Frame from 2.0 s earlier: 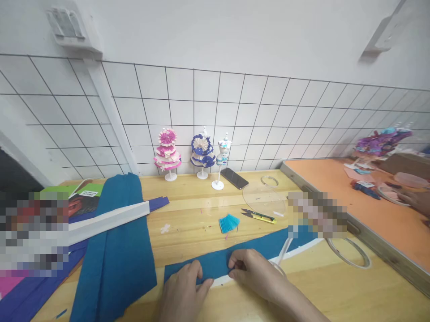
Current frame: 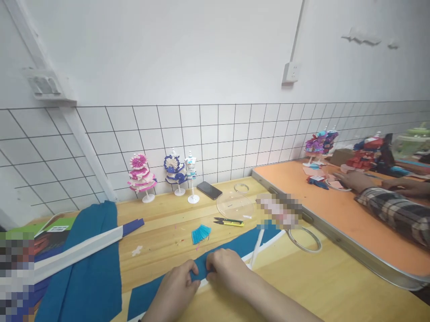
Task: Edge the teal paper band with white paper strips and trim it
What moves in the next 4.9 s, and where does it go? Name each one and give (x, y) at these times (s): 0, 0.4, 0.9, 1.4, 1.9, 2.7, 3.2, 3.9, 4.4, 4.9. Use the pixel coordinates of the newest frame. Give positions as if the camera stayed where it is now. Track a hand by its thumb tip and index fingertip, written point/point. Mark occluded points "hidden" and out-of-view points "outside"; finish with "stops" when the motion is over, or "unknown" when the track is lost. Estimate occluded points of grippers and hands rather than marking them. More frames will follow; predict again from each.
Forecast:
teal paper band: (202, 265) (207, 262) (209, 262) (208, 264) (209, 262) (210, 260) (211, 258) (210, 260) (214, 259) (214, 259)
white paper edging strip: (204, 283) (208, 280) (210, 280) (211, 278) (212, 277) (221, 273) (221, 273) (223, 272) stops
white tape backing strip: (258, 243) (258, 243) (258, 243) (258, 243) (258, 243) (294, 269) (279, 256) (264, 244) (272, 243) hidden
left hand: (193, 282)/(198, 277) (194, 281)/(198, 276) (195, 284)/(198, 278) (198, 279)/(198, 276) (201, 278)/(198, 278) (209, 286)/(219, 272) stops
right hand: (213, 276)/(208, 273) (218, 273)/(216, 277) (228, 277)/(221, 285) (226, 269)/(225, 277) (226, 269)/(226, 276) (240, 270)/(237, 279) (243, 273)/(240, 283) (271, 247)/(274, 258) (300, 234)/(304, 243) unknown

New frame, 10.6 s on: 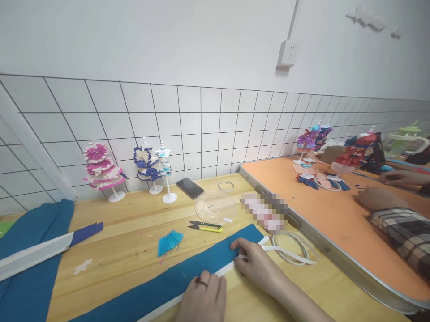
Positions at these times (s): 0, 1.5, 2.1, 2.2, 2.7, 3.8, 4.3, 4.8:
teal paper band: (188, 272) (185, 274) (186, 272) (186, 272) (185, 273) (180, 277) (182, 275) (182, 274)
white tape backing strip: (288, 254) (270, 238) (276, 226) (279, 225) (288, 228) (300, 259) (299, 258) (293, 258)
left hand: (221, 288)/(226, 275) (227, 281)/(234, 263) (224, 283)/(234, 263) (225, 281)/(234, 263) (226, 283)/(234, 264) (229, 286)/(234, 265) stops
right hand: (242, 259)/(232, 252) (268, 243)/(262, 244) (277, 226)/(274, 224) (281, 224)/(277, 222) (293, 220)/(289, 214) (269, 238)/(270, 243) (267, 238)/(271, 239) (263, 238)/(264, 235)

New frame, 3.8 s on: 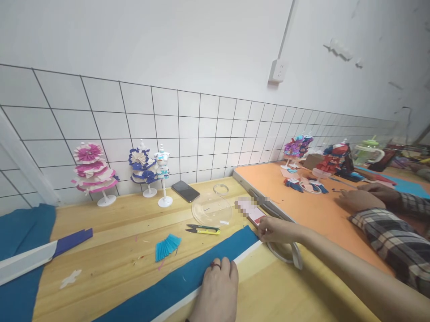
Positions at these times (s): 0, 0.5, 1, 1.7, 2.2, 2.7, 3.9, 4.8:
right hand: (265, 239)/(265, 243) (262, 238)/(265, 240) (258, 238)/(258, 235) (270, 248)/(257, 243) (265, 259)/(250, 249) (277, 234)/(260, 209) (261, 266)/(240, 244) (258, 265)/(248, 247)

